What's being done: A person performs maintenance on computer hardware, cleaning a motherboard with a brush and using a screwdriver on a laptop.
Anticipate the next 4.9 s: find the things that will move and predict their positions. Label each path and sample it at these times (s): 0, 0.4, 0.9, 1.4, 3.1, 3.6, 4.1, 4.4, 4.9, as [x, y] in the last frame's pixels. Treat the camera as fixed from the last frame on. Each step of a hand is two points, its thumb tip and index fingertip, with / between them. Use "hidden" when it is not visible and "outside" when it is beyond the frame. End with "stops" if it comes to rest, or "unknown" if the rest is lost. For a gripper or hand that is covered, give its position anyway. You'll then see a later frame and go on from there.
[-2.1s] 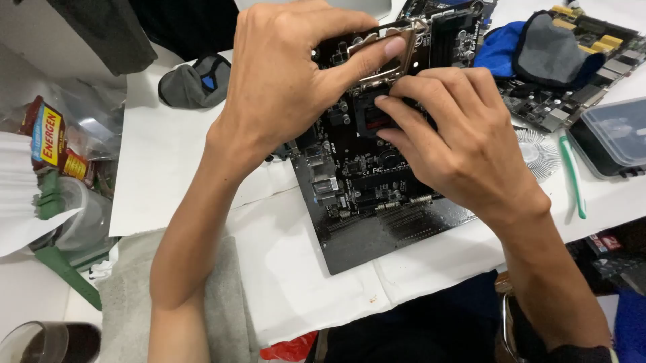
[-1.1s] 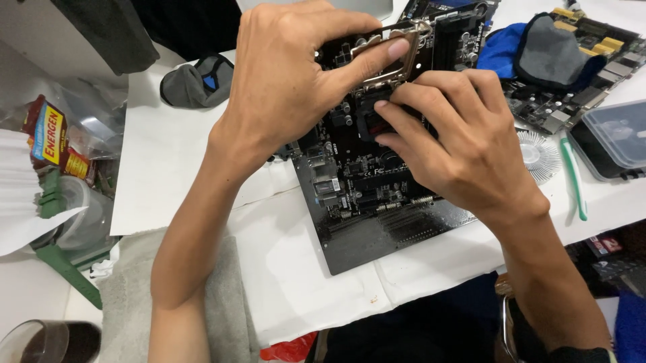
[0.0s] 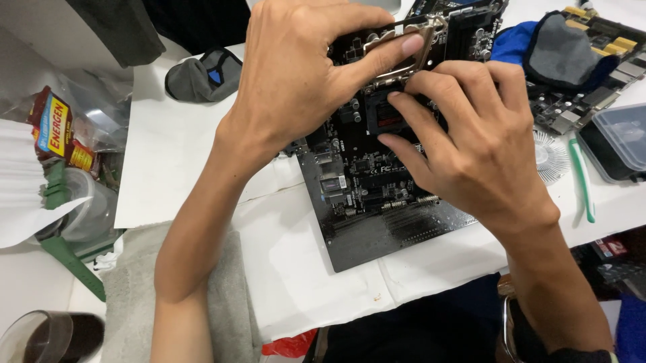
small black motherboard with metal socket: [384, 119] [384, 119] [387, 118] [386, 118] [388, 117] [389, 120] [398, 117] [398, 115] [402, 113]
left hand: [416, 37]/[396, 24] [418, 37]/[400, 20] [419, 40]/[406, 16] [418, 37]/[396, 15] [421, 41]/[402, 16] [423, 43]/[401, 23] [418, 51]/[400, 25] [389, 138]/[389, 12] [391, 93]/[399, 10]
right hand: [369, 121]/[396, 96] [373, 122]/[390, 95] [377, 122]/[392, 96] [380, 123]/[392, 95] [378, 123]/[393, 97] [379, 119]/[393, 96] [413, 45]/outside [414, 80]/[411, 87] [444, 122]/[424, 121]

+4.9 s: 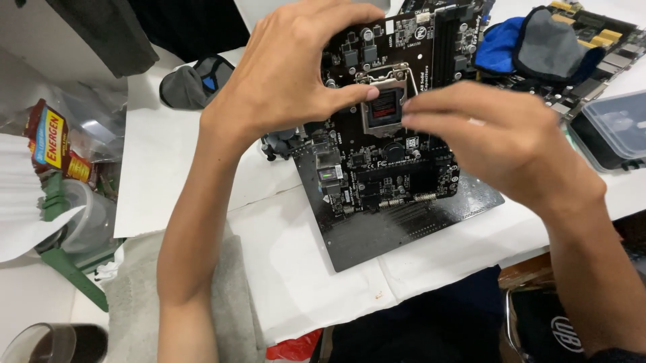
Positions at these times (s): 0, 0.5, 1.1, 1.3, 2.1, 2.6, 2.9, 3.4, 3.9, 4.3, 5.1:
small black motherboard with metal socket: [390, 113] [394, 114] [396, 116] [396, 117] [398, 116] [417, 151] [425, 158] [472, 133] [436, 118] [413, 124] [404, 139]
green and white toothbrush: [577, 167] [577, 167] [577, 167] [577, 167] [577, 167] [577, 167] [577, 167] [577, 167] [577, 167] [577, 167] [589, 150]
left hand: [378, 94]/[381, 14] [389, 80]/[389, 14] [396, 85]/[392, 20] [390, 83]/[388, 18] [389, 48]/[392, 20] [385, 251]/[424, 85] outside/[359, 60] [396, 112]/[371, 124] [385, 80]/[357, 90] [380, 65]/[389, 99] [382, 97]/[342, 115]
right hand: [430, 120]/[410, 120] [415, 102]/[424, 65] [409, 141]/[421, 137] [414, 128]/[428, 114] [411, 123]/[454, 90] [453, 173]/[478, 149] [448, 196]/[440, 208] [481, 190]/[637, 196] [473, 174]/[477, 128] [529, 140]/[503, 132] [613, 156]/[607, 145]

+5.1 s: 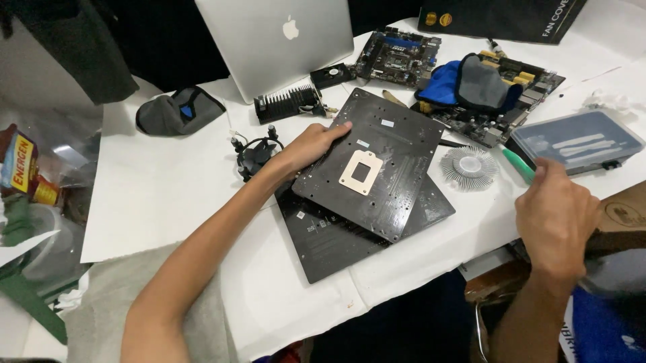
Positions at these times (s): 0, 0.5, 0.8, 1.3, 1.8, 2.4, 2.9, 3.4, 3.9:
small black motherboard with metal socket: [373, 161] [371, 162] [370, 163] [370, 161] [369, 164] [367, 162] [370, 161] [344, 108] [196, 62]
green and white toothbrush: [523, 167] [520, 174] [536, 189] [436, 147] [408, 128] [414, 199] [444, 223] [506, 147] [471, 158]
left hand: [352, 125]/[318, 141] [352, 126]/[316, 139] [352, 123]/[314, 141] [338, 109]/[334, 119] [325, 100]/[342, 141] [317, 98]/[322, 112] [331, 104]/[330, 112] [300, 49]/[300, 88] [208, 39]/[160, 38]
right hand: [544, 173]/[539, 164] [540, 184]/[536, 180] [566, 200]/[558, 194] [466, 156]/[463, 163] [431, 136]/[429, 150] [455, 217]/[453, 206] [484, 249]/[483, 243] [536, 171]/[535, 169] [492, 167]/[494, 162]

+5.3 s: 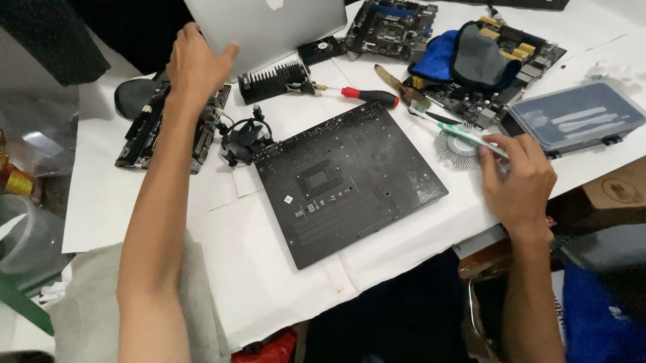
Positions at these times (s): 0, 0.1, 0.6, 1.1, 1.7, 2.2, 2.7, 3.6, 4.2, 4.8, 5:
silver Apple laptop: [271, 24] [271, 24] [274, 21] outside [395, 105] [441, 97] [440, 109] [443, 66] [342, 27] [385, 73] [368, 91]
left hand: [236, 44]/[198, 31] [233, 25]/[180, 5] outside outside [267, 81]/[265, 64] [277, 117]/[271, 91] [264, 120]/[267, 124] [313, 87]/outside outside [188, 2]/outside outside
right hand: [484, 148]/[488, 139] [484, 147]/[486, 140] [483, 152]/[484, 145] [503, 141]/[515, 116] [423, 171]/[416, 137] [443, 175]/[418, 152] [445, 174]/[433, 174] [391, 148]/[429, 127] [342, 80]/[322, 91] [485, 115]/[494, 94] [494, 142]/[489, 106]

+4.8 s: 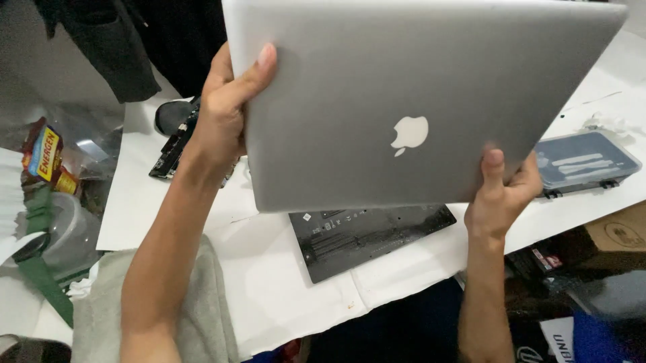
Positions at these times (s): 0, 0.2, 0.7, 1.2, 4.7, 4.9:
silver Apple laptop: [409, 111] [393, 124] [368, 155] [441, 95] [309, 47] [332, 34]
left hand: [272, 50]/[288, 45] [243, 28]/outside [268, 54]/[270, 72] [353, 99]/[347, 79] [251, 51]/[226, 33] [291, 51]/[260, 35]
right hand: [494, 151]/[501, 134] [502, 174]/[498, 144] [505, 191]/[501, 207] [474, 185]/[512, 127] [515, 166]/[510, 147] [518, 171]/[510, 152]

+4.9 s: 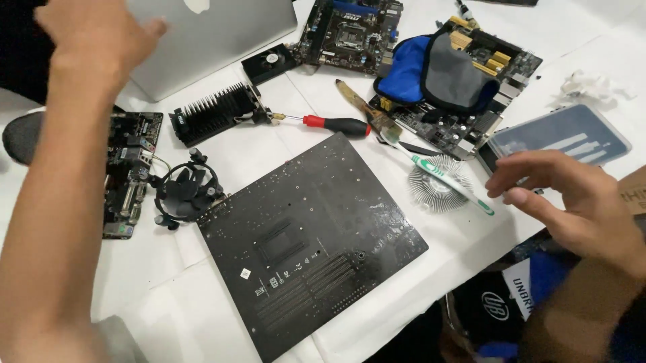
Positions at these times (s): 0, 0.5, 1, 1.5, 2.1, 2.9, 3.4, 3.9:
large black motherboard: [310, 243] [310, 243] [310, 243] [310, 243] [310, 243] [312, 227] [303, 235] [293, 261]
green and white toothbrush: [444, 178] [457, 182] [459, 183] [450, 182] [450, 182] [443, 156] [425, 214] [372, 240]
blue and gray fabric mask: [436, 74] [436, 74] [474, 74] [482, 41] [410, 51] [445, 104] stops
left hand: [183, 23]/[128, 0] [413, 80]/[391, 67] [460, 68]/[463, 53] [484, 5]/[455, 15] [354, 71]/[341, 75] [315, 191]/[296, 158] [311, 178]/[296, 165] [301, 196]/[334, 162]
right hand: [508, 194]/[496, 164] [467, 197]/[468, 181] [475, 210]/[474, 193] [456, 77]/[481, 39] [446, 46]/[460, 69] [455, 168]/[457, 161] [443, 235]/[428, 208] [420, 265]/[406, 241]

